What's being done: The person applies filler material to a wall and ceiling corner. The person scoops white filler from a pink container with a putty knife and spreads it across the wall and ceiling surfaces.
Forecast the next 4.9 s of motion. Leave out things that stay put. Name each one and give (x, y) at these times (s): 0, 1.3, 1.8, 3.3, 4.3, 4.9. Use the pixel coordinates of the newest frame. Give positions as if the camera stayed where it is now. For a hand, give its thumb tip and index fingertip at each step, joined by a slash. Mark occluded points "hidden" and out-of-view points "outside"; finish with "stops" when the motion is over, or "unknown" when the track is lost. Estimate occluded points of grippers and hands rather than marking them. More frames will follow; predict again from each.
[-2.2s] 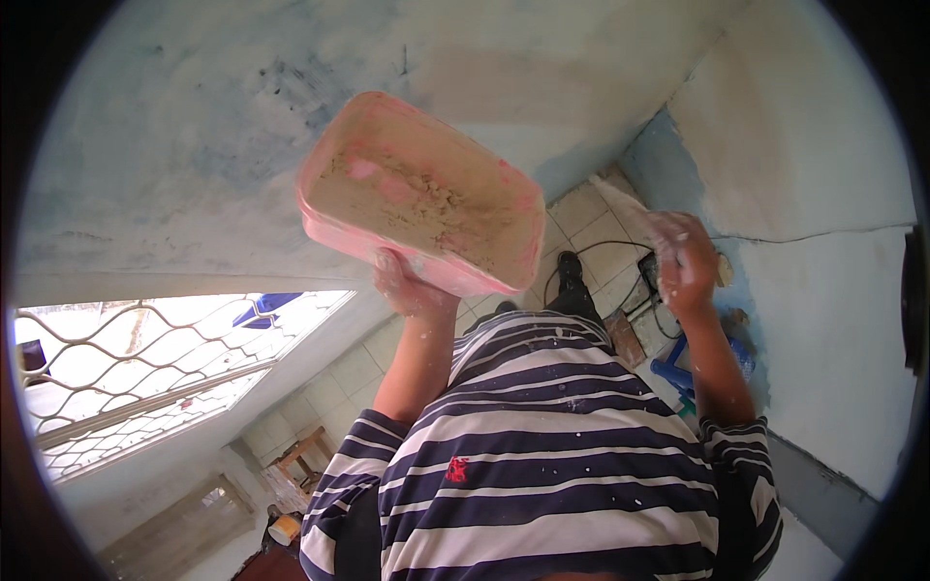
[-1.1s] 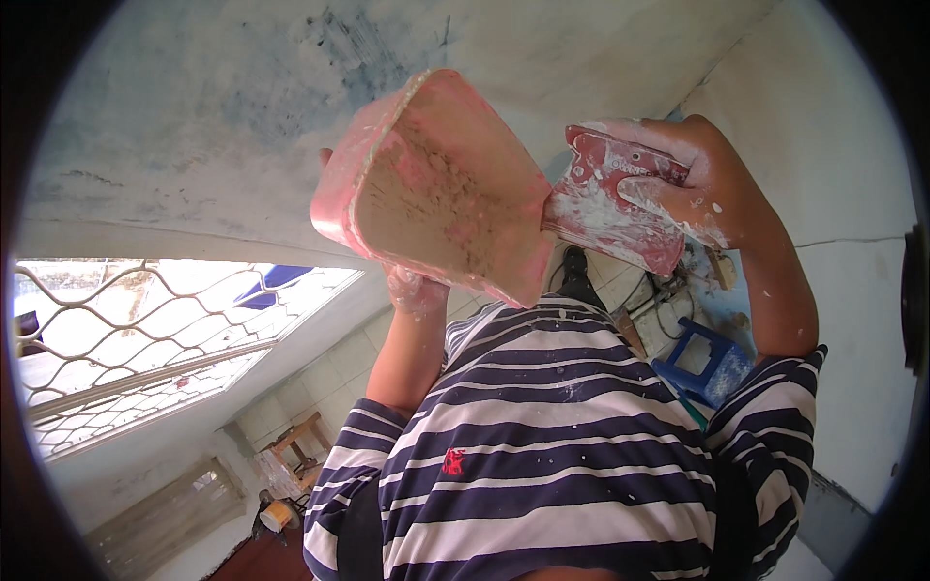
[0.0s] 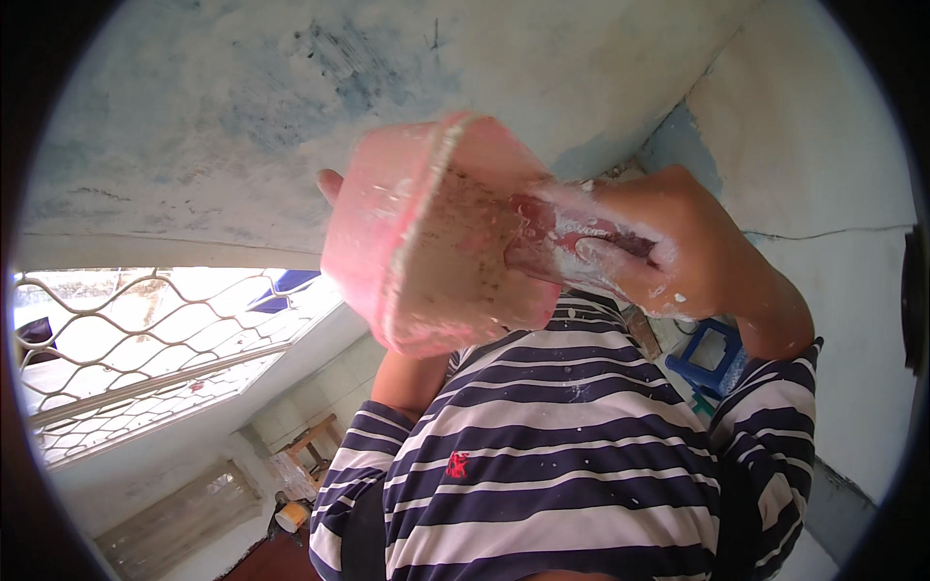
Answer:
pink plastic container: hidden (527, 182) (589, 152) (667, 95) (663, 103) (662, 104)
red putty knife: (570, 235) (626, 238) (688, 165) hidden hidden hidden
right hand: (606, 247)/(554, 202) (660, 217)/(639, 163) (716, 155)/(702, 123) unknown

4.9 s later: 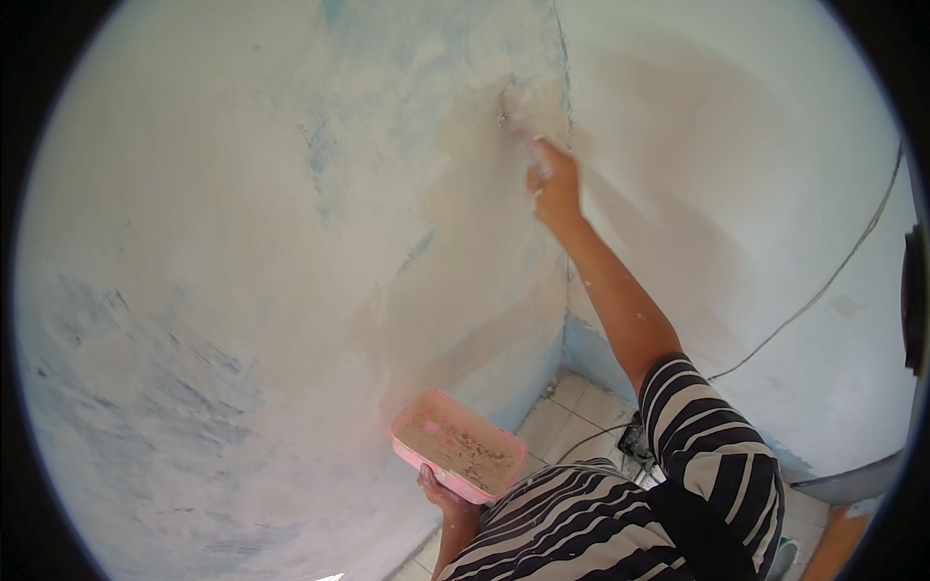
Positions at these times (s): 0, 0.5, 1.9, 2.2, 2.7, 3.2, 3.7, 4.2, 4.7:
red putty knife: (523, 137) (472, 197) (540, 162) (532, 192) (516, 174) (458, 245) (445, 277) (517, 218) (551, 172)
right hand: (540, 167)/(532, 131) (497, 194)/(484, 173) (525, 199)/(514, 168) (521, 205)/(508, 178) (520, 195)/(504, 167) (484, 256)/(469, 235) (478, 262)/(453, 233) (506, 223)/(493, 203) (539, 198)/(532, 192)

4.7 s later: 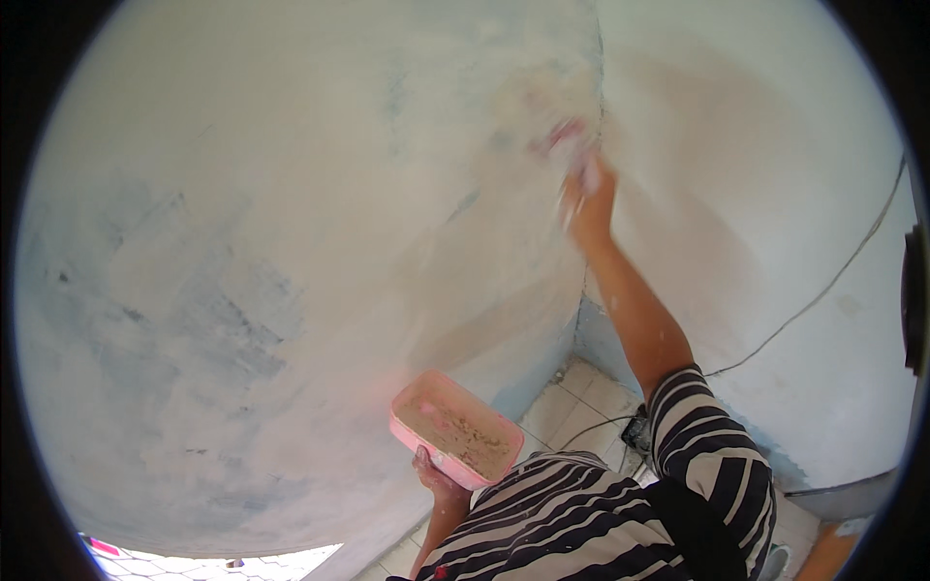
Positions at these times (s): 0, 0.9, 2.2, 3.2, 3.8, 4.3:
pink plastic container: (456, 430) (470, 420) (603, 385) (613, 376) (607, 374) (572, 383)
red putty knife: (571, 148) (527, 410) (667, 345) (662, 378) (658, 390) (632, 388)
left hand: (414, 448)/(429, 423) (429, 431)/(446, 409) (579, 381)/(585, 360) (588, 381)/(597, 352) (591, 376)/(584, 355) (552, 380)/(546, 362)
right hand: (558, 175)/(551, 167) (556, 428)/(551, 410) (681, 340)/(658, 322) (665, 364)/(646, 354) (656, 376)/(634, 359) (640, 370)/(622, 357)

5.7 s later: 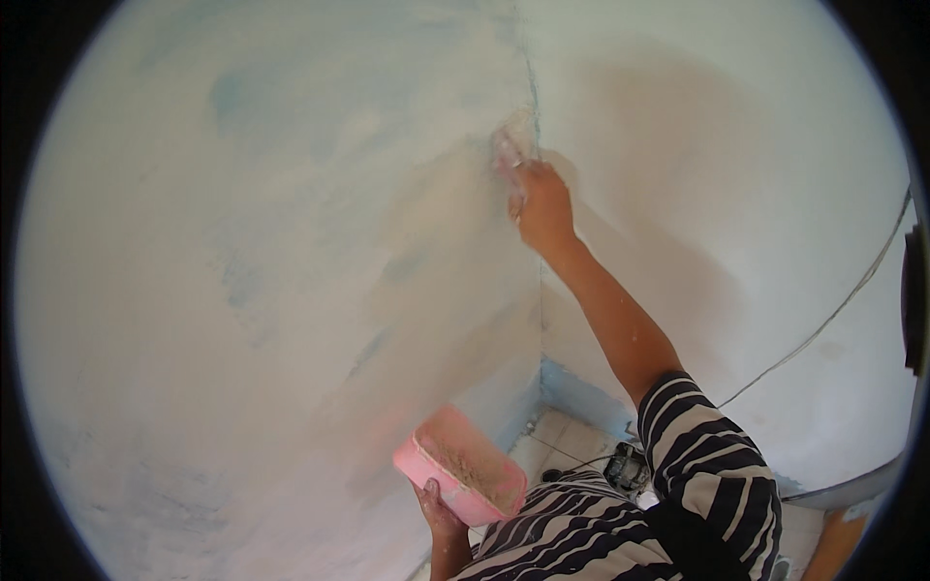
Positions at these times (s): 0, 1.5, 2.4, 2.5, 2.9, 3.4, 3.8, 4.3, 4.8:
red putty knife: (509, 160) (510, 189) (506, 188) (519, 188) (502, 185) (433, 225) (465, 229) (460, 207) (527, 197)
right hand: (523, 186)/(514, 150) (532, 207)/(528, 174) (526, 199)/(530, 172) (530, 199)/(533, 169) (523, 197)/(524, 170) (456, 238)/(451, 206) (469, 242)/(458, 202) (470, 248)/(466, 241) (475, 265)/(469, 244)

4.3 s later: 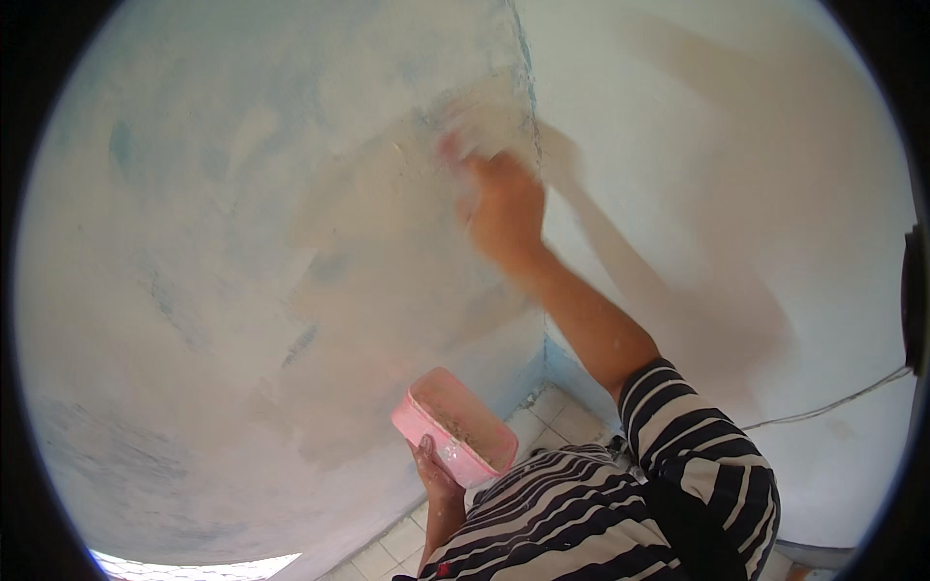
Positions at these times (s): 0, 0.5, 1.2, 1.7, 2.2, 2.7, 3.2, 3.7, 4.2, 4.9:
pink plastic container: (453, 427) (455, 430) (455, 427) (453, 427) (460, 420) (456, 424) (459, 419) (461, 419) (462, 422) (503, 445)
red putty knife: (455, 148) (543, 141) (580, 87) (409, 222) (556, 115) (463, 213) (590, 85) (563, 76) (548, 231) (655, 383)
left hand: (426, 439)/(423, 413) (426, 441)/(416, 414) (425, 444)/(422, 415) (418, 446)/(424, 415) (423, 443)/(429, 412) (421, 443)/(427, 413) (419, 442)/(424, 413) (422, 437)/(430, 409) (420, 435)/(431, 411) (444, 446)/(468, 415)
right hand: (465, 198)/(461, 189) (471, 219)/(466, 193) (510, 157)/(512, 149) (494, 169)/(490, 141) (537, 135)/(537, 115) (486, 191)/(476, 180) (540, 140)/(529, 131) (549, 106)/(551, 95) (575, 260)/(571, 230) (673, 401)/(676, 375)

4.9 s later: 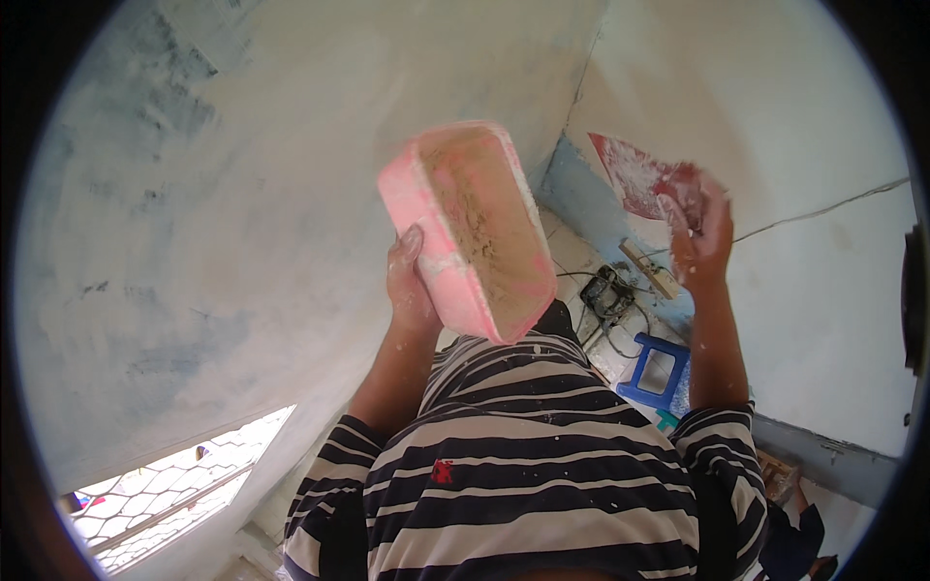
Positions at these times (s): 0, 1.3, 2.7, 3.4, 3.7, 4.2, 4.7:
pink plastic container: (469, 229) (453, 228) (455, 161) (456, 167) (457, 167) (456, 161) (448, 169)
red putty knife: (644, 180) (528, 263) (606, 50) outside outside outside outside
left hand: (402, 227)/(431, 197) (395, 235)/(429, 175) (405, 172)/(425, 154) (426, 204)/(410, 180) (420, 207)/(414, 184) (424, 211)/(418, 177) (424, 220)/(412, 193)
right hand: (664, 205)/(668, 174) (548, 248)/(498, 203) (637, 54)/(621, 30) outside outside outside outside

